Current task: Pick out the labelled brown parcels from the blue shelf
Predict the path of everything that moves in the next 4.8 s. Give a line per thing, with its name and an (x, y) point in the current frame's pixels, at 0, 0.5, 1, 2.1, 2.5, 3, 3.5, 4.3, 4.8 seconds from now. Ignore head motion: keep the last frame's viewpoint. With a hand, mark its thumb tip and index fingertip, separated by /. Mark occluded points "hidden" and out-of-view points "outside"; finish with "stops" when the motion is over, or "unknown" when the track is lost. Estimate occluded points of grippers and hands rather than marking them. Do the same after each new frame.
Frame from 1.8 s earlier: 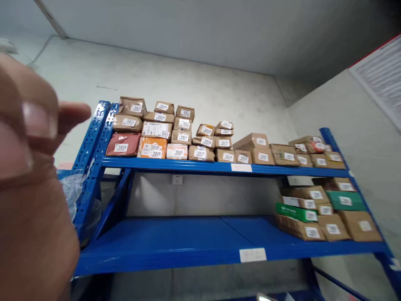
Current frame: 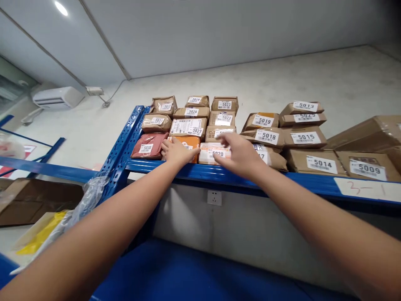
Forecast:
orange parcel labelled 5026: (188, 146) (184, 151) (184, 155) (179, 147) (179, 147) (183, 151) (179, 149) (183, 146) (183, 148)
brown box labelled 5027: (188, 127) (188, 127) (189, 127) (188, 126) (188, 126) (189, 125) (188, 123) (181, 121) (177, 120)
left hand: (199, 149)/(172, 139) (186, 163)/(193, 142) (193, 164)/(206, 139) (192, 162)/(201, 160) (193, 164)/(200, 161) (187, 162)/(201, 143) (185, 159)/(203, 138) (179, 160)/(187, 128) unknown
right hand: (217, 155)/(216, 142) (205, 140)/(205, 119) (203, 139)/(205, 119) (203, 138)/(203, 117) (205, 137)/(204, 115) (202, 140)/(204, 114) (201, 138)/(203, 114) unknown

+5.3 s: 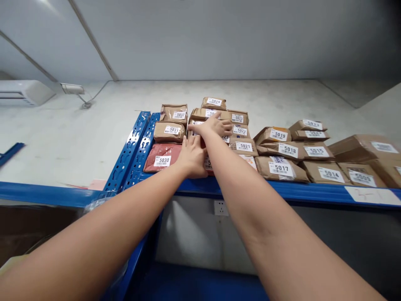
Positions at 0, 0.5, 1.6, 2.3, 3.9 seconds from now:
brown box labelled 5027: (197, 128) (210, 129) (207, 127) (204, 127) (206, 139)
left hand: (209, 173)/(210, 142) (201, 171)/(215, 141) (196, 171)/(215, 135) (196, 170)/(214, 136) unknown
right hand: (190, 129)/(219, 115) (201, 128)/(220, 112) (221, 145)/(222, 119) (220, 145)/(219, 119) (218, 152)/(220, 125)

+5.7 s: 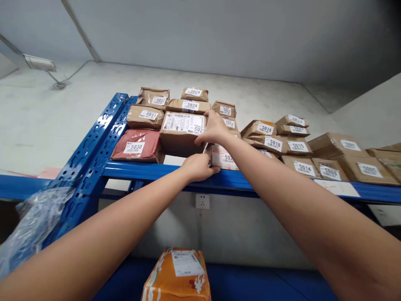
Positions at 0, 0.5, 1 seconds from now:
brown box labelled 5027: (184, 130) (185, 145) (191, 147)
left hand: (217, 169)/(212, 154) (181, 129)/(181, 122) (192, 139)/(185, 132)
right hand: (198, 142)/(205, 115) (203, 152)/(208, 141) (195, 163)/(199, 142)

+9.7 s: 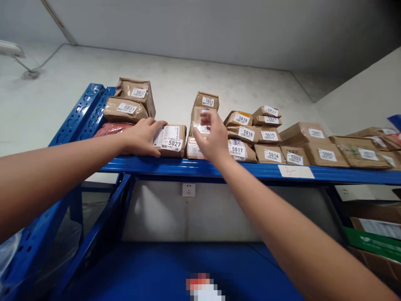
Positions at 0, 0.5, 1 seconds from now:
brown box labelled 5027: (169, 140) (179, 142) (180, 143)
left hand: (160, 153)/(166, 122) (166, 155)/(169, 123) (169, 155)/(170, 124)
right hand: (196, 126)/(199, 115) (172, 132)/(172, 127) (177, 130)/(179, 128)

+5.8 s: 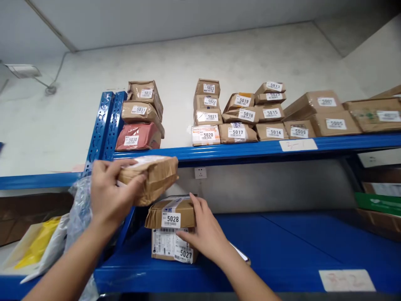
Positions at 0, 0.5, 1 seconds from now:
flat brown parcel labelled 5028: (171, 215) (173, 215) (179, 218)
small brown parcel labelled 5029: (148, 178) (175, 193) (178, 193)
left hand: (140, 171)/(135, 163) (157, 186)/(156, 182) (156, 212)/(155, 203)
right hand: (181, 233)/(189, 195) (182, 236)/(202, 211) (193, 224)/(200, 219)

